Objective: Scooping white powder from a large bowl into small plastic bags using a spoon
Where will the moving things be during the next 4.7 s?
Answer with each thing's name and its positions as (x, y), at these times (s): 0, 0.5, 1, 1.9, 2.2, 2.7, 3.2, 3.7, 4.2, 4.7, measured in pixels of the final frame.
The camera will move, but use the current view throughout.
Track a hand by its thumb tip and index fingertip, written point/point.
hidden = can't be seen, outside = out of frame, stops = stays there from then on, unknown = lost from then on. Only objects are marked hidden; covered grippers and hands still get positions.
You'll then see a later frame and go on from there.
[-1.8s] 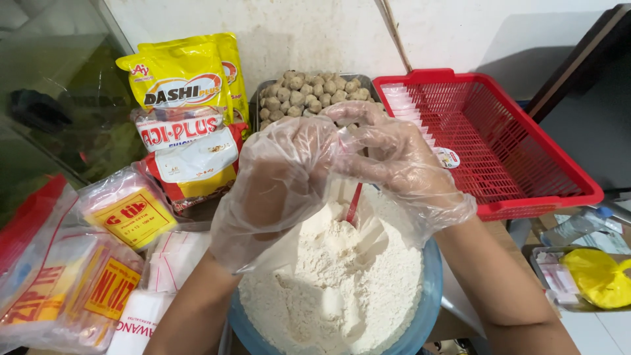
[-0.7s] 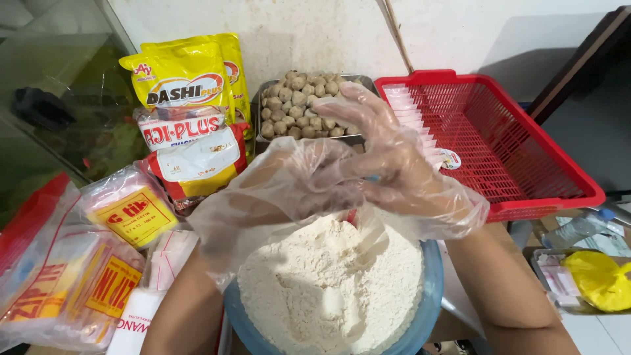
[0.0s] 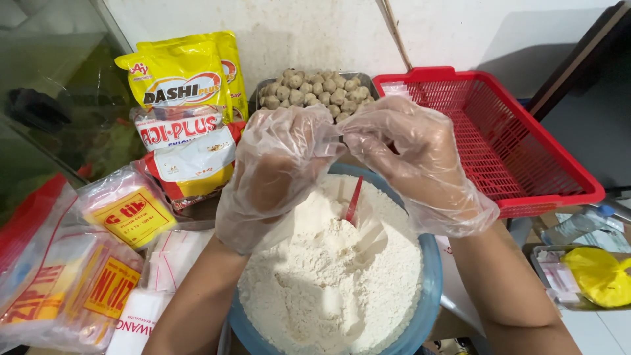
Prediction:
red plastic spoon: (355, 198) (355, 198) (355, 198) (354, 196) (360, 213) (360, 218) (386, 186) (380, 130) (345, 145) (385, 133)
small clear zip bag: (328, 144) (320, 157) (313, 143) (315, 147) (319, 152) (319, 157) (320, 157) (320, 160) (318, 162) (317, 156)
left hand: (343, 135)/(319, 126) (321, 134)/(325, 111) (271, 128)/(324, 124) (285, 129)/(325, 125) (289, 132)/(325, 128) (294, 137)/(324, 131) (297, 140)/(323, 135) (345, 169)/(334, 166) (344, 165)/(330, 157) (345, 164)/(332, 156)
right hand: (344, 140)/(337, 131) (323, 182)/(312, 177) (375, 110)/(367, 108) (362, 197)/(361, 192) (367, 205)/(363, 207) (366, 211)/(363, 217) (405, 161)/(403, 169) (409, 98)/(406, 108) (363, 130)/(352, 139) (427, 98)/(415, 107)

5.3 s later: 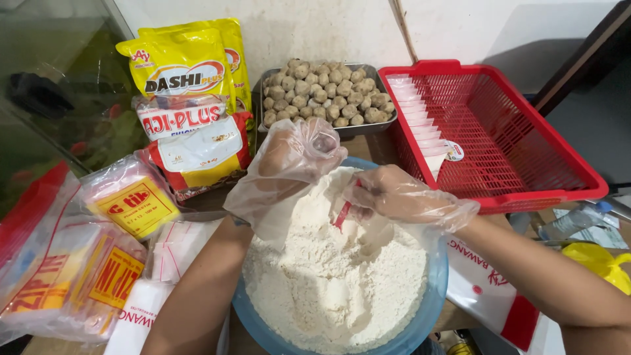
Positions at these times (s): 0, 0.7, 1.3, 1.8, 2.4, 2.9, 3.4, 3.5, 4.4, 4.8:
red plastic spoon: (346, 208) (401, 138) (369, 121) (353, 138) (362, 189) (355, 202) (392, 123) (386, 110) (376, 127) (362, 206)
left hand: (347, 156)/(336, 149) (349, 156)/(338, 148) (298, 131)/(318, 127) (293, 130)/(313, 128) (314, 142)/(317, 141) (329, 155)/(333, 152) (338, 160)/(333, 152) (339, 157)/(331, 148) (323, 145)/(331, 141) (292, 128)/(316, 124)
right hand: (352, 192)/(354, 204) (432, 98)/(429, 115) (392, 85)/(388, 110) (383, 124)/(370, 132) (366, 166)/(367, 178) (364, 178)/(362, 191) (422, 81)/(422, 99) (422, 66)/(418, 86) (409, 105)/(394, 126) (367, 180)/(367, 200)

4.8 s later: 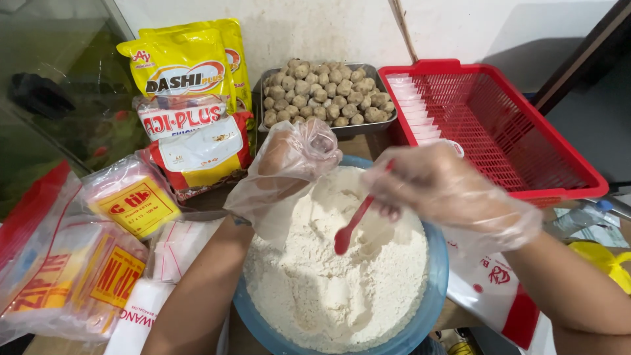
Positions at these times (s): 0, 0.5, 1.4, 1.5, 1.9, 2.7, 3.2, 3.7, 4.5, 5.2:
red plastic spoon: (364, 207) (350, 219) (364, 124) (352, 135) (397, 140) (356, 207) (390, 113) (361, 121) (356, 188) (354, 198)
left hand: (293, 130)/(317, 126) (326, 153)/(328, 140) (328, 151)/(330, 135) (292, 127)/(323, 127) (293, 129)/(317, 129) (335, 154)/(331, 147) (327, 153)/(336, 141) (313, 142)/(325, 133) (345, 151)/(338, 143) (322, 144)/(323, 139)
right hand: (369, 182)/(369, 202) (357, 188)/(354, 204) (387, 97)/(389, 120) (379, 122)/(398, 145) (430, 98)/(415, 117) (362, 169)/(361, 186) (427, 62)/(428, 89) (378, 91)/(377, 118) (367, 160)/(365, 173) (368, 157)/(365, 174)

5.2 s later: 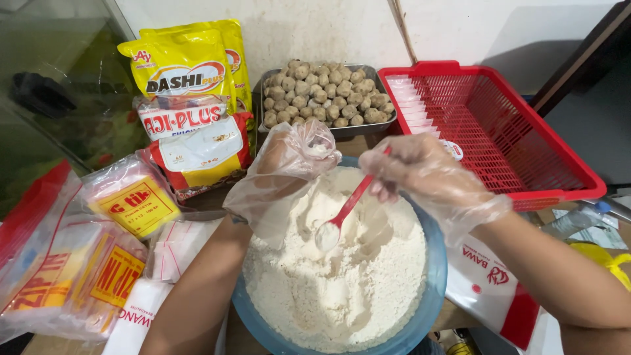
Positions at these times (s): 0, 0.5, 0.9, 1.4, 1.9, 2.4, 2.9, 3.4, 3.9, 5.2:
red plastic spoon: (354, 198) (382, 110) (339, 145) (390, 151) (328, 236) (375, 158) (375, 111) (354, 139) (345, 192) (372, 113)
left hand: (322, 145)/(323, 140) (339, 156)/(329, 152) (293, 130)/(320, 130) (313, 138)/(330, 131) (353, 170)/(329, 151) (339, 163)/(334, 149) (341, 161)/(333, 152) (320, 153)/(329, 142) (345, 164)/(325, 150) (340, 162)/(325, 134)
right hand: (369, 158)/(365, 174) (414, 70)/(410, 89) (361, 131)/(364, 140) (419, 102)/(407, 122) (334, 211)/(334, 223) (398, 115)/(392, 131) (404, 65)/(403, 92) (387, 132)/(394, 140) (355, 164)/(356, 174) (403, 70)/(395, 92)

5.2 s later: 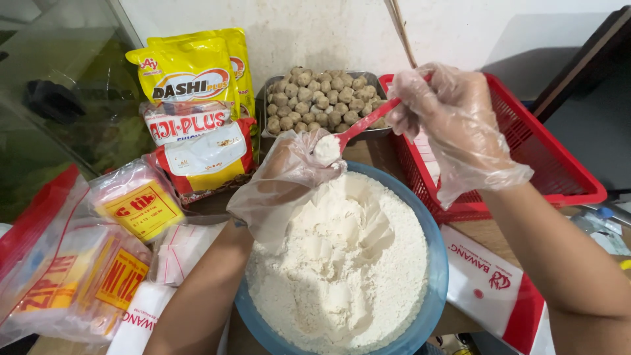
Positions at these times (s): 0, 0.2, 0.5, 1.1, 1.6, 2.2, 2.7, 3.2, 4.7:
red plastic spoon: (372, 117) (359, 129) (352, 144) (346, 191) (340, 206) (388, 109) (382, 115) (390, 173) (375, 192)
small clear zip bag: (322, 158) (321, 160) (320, 158) (317, 152) (317, 152) (319, 154) (321, 153) (319, 153) (353, 187)
left hand: (341, 166)/(326, 139) (339, 171)/(333, 153) (335, 172)/(330, 157) (337, 161)/(330, 140) (337, 164)/(331, 142) (337, 162)/(330, 151) (338, 161)/(338, 139) (340, 166)/(329, 152) (292, 154)/(299, 150)
right hand: (401, 76)/(395, 97) (388, 92)/(382, 118) (375, 127)/(375, 134) (357, 160)/(357, 173) (352, 172)/(349, 188) (429, 64)/(419, 85) (428, 94)/(414, 104) (392, 138)/(413, 168) (355, 168)/(364, 161)

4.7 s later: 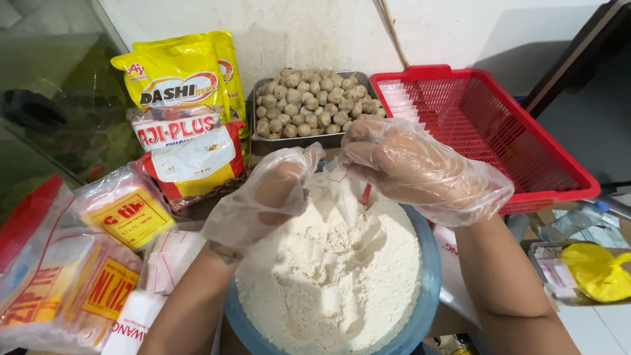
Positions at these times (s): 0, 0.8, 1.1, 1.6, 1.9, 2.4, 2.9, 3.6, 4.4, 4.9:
small clear zip bag: (344, 192) (342, 191) (329, 192) (329, 194) (329, 200) (325, 206) (327, 209) (333, 201) (334, 208) (312, 198)
left hand: (284, 159)/(292, 155) (266, 174)/(273, 168) (283, 151)/(280, 162) (301, 142)/(295, 134) (306, 159)/(303, 139) (315, 178)/(316, 157) (339, 179)/(334, 165) (328, 191)/(319, 173) (324, 186)/(309, 198) (306, 177)/(306, 164)
right hand: (346, 173)/(355, 166) (347, 169)/(360, 166) (337, 169)/(351, 168) (335, 171)/(352, 173) (336, 173)/(352, 171) (329, 180)/(330, 178) (332, 188)/(332, 182) (350, 191)/(357, 178) (340, 192)/(339, 185) (349, 170)/(331, 161)

